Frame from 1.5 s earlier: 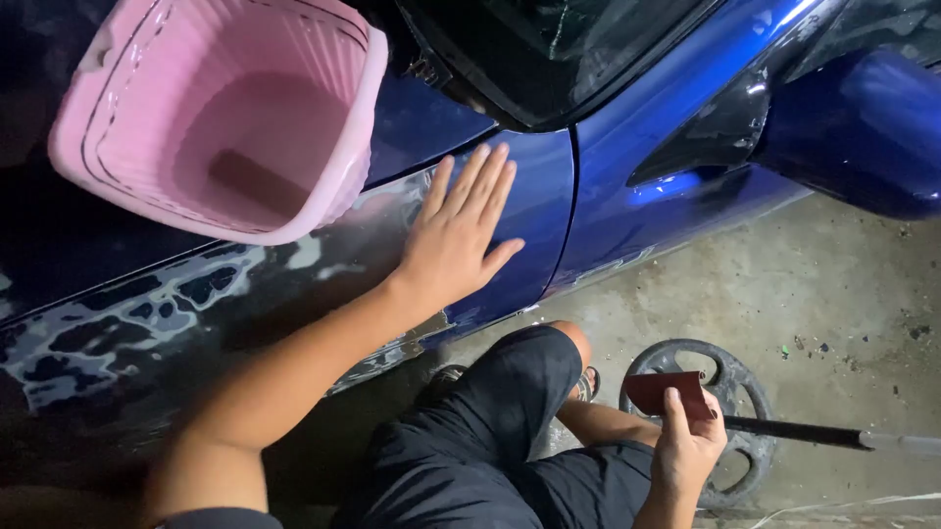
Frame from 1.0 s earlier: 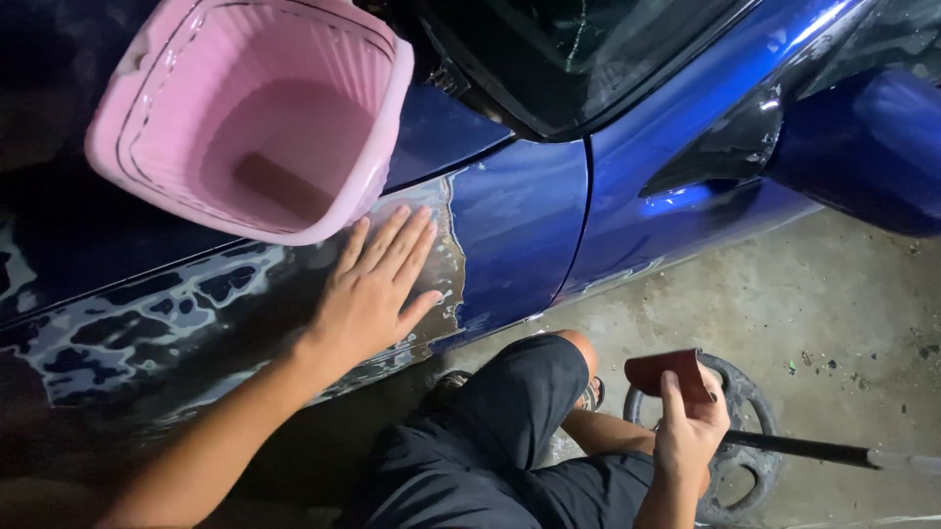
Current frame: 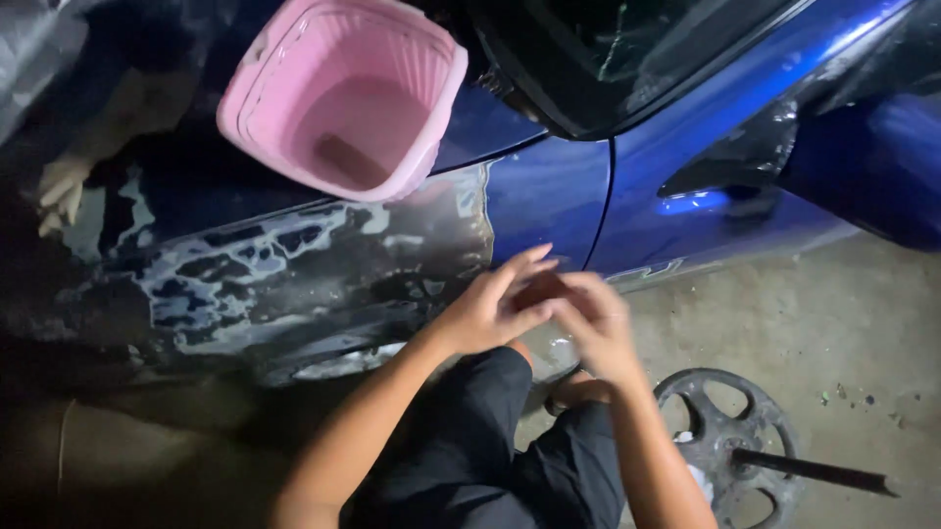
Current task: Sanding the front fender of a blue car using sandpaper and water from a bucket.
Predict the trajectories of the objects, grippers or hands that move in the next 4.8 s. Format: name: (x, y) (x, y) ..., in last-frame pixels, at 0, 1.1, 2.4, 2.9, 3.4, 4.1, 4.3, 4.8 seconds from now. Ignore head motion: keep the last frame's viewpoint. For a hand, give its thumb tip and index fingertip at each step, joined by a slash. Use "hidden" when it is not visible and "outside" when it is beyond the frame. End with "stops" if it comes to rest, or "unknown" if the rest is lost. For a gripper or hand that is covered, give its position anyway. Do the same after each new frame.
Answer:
reddish-brown sandpaper sheet: (540, 291) (408, 227) (406, 227) (408, 228) (402, 227) (405, 231) (404, 229) (403, 219)
left hand: (551, 314)/(551, 244) (405, 227)/(410, 224) (403, 225)/(407, 225) (408, 227)/(412, 228) (401, 225)/(404, 227) (403, 222)/(408, 226) (406, 226)/(411, 224) (393, 222)/(414, 208)
right hand: (555, 305)/(561, 281) (490, 238)/(529, 183) (432, 167)/(490, 111) (523, 156)/(584, 116) (443, 250)/(473, 181) (408, 254)/(462, 194) (475, 229)/(517, 177) (397, 308)/(439, 255)

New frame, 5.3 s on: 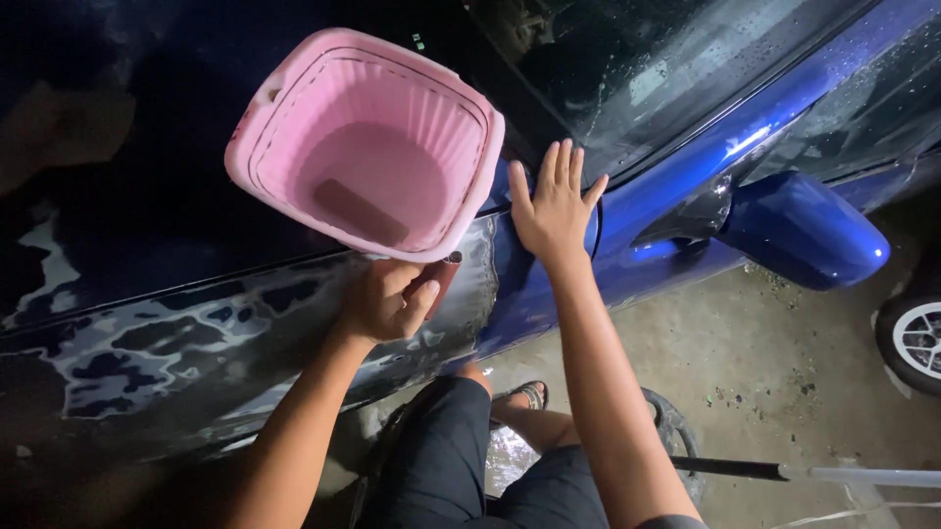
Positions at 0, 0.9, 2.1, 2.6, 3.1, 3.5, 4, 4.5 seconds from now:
right hand: (510, 171)/(554, 146) (461, 242)/(491, 186) (461, 275)/(496, 216) (472, 329)/(502, 275) (461, 288)/(494, 230) (471, 341)/(500, 287) (461, 270)/(495, 213) (542, 251)/(579, 204)

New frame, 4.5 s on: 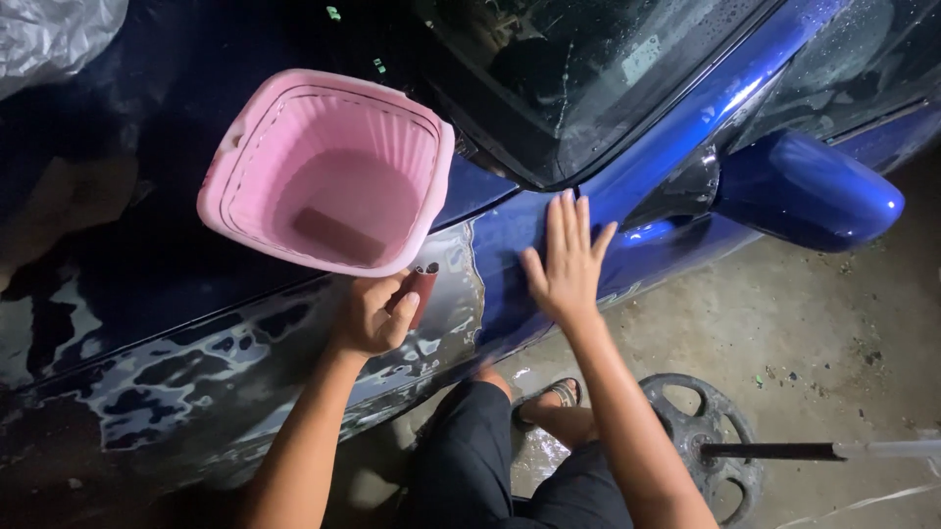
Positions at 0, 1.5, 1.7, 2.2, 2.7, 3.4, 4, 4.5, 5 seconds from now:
right hand: (522, 249)/(552, 200) (521, 221)/(543, 182) (459, 250)/(508, 198) (513, 223)/(532, 182) (438, 299)/(449, 243) (431, 328)/(463, 257) (492, 266)/(541, 217) (469, 297)/(502, 234) (455, 271)/(508, 210)

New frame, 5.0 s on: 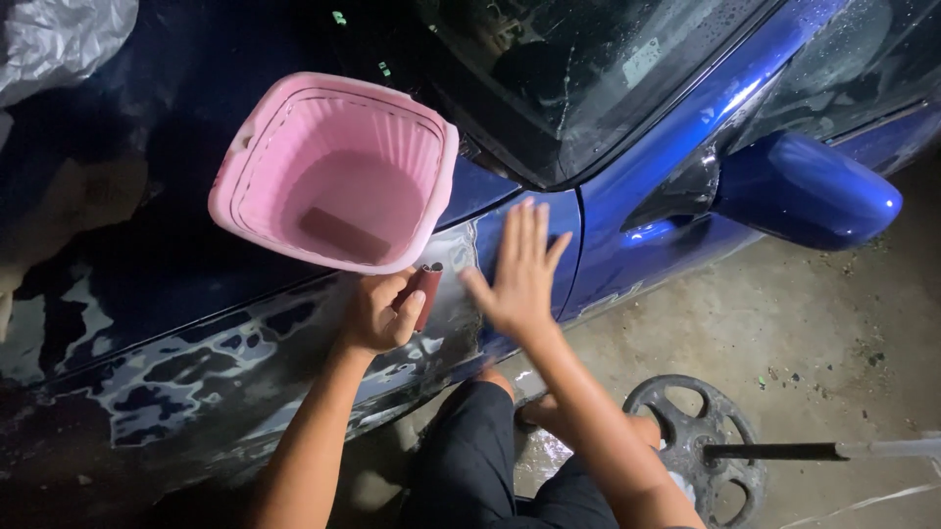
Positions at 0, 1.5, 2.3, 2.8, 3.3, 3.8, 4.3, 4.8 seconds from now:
right hand: (458, 269)/(511, 208) (523, 245)/(558, 198) (514, 250)/(546, 207) (416, 350)/(449, 286) (513, 244)/(556, 204) (464, 312)/(493, 259) (474, 314)/(522, 269) (512, 266)/(562, 209)

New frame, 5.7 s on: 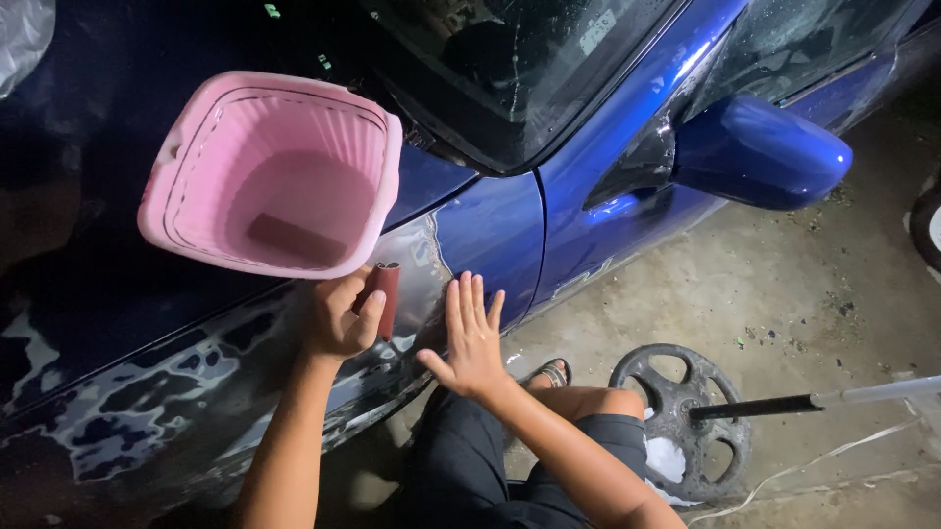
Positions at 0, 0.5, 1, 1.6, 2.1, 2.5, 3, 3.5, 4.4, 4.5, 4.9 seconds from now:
reddish-brown sandpaper sheet: (384, 298) (385, 301) (384, 300) (385, 301) (383, 301) (382, 298) (380, 299) (381, 297) (393, 307) (392, 307) (444, 312)
left hand: (385, 290)/(380, 299) (388, 293)/(378, 304) (390, 291)/(383, 294) (389, 290)/(381, 298) (385, 290)/(377, 299) (381, 289)/(375, 296) (385, 291)/(383, 286) (385, 288)/(380, 292) (397, 299)/(387, 302) (398, 301)/(389, 301) (452, 316)/(445, 317)
right hand: (413, 355)/(452, 284) (484, 232)/(518, 179) (398, 336)/(442, 262) (440, 235)/(492, 180) (411, 277)/(434, 210) (474, 201)/(501, 152) (460, 276)/(508, 230) (424, 278)/(446, 213) (545, 334)/(563, 309) (576, 351)/(587, 330) (561, 346)/(558, 328)

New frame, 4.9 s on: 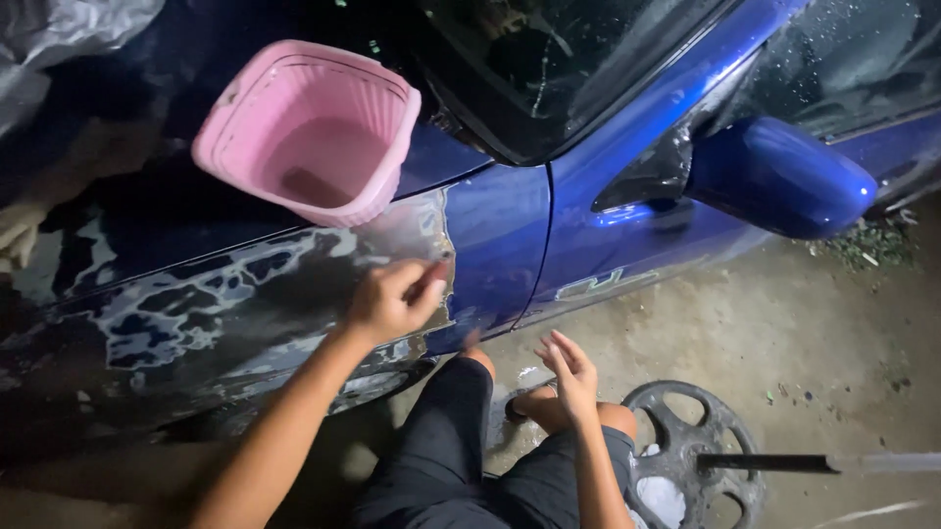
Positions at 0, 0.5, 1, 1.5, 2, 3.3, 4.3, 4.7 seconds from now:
reddish-brown sandpaper sheet: (432, 278) (305, 181) (434, 35) (443, 193) (520, 195) (471, 260) (469, 264) (476, 266)
left hand: (439, 281)/(434, 283) (329, 172)/(312, 169) (401, 65)/(438, 24) (469, 238)/(472, 200) (535, 250)/(547, 203) (431, 305)/(464, 282) (422, 310)/(440, 289) (425, 306)/(443, 286)
right hand: (554, 349)/(555, 332) (559, 353)/(555, 337) (579, 360)/(575, 346) (589, 376)/(588, 364) (578, 362)/(578, 349) (483, 254)/(504, 219) (422, 280)/(427, 220) (426, 293)/(436, 234)

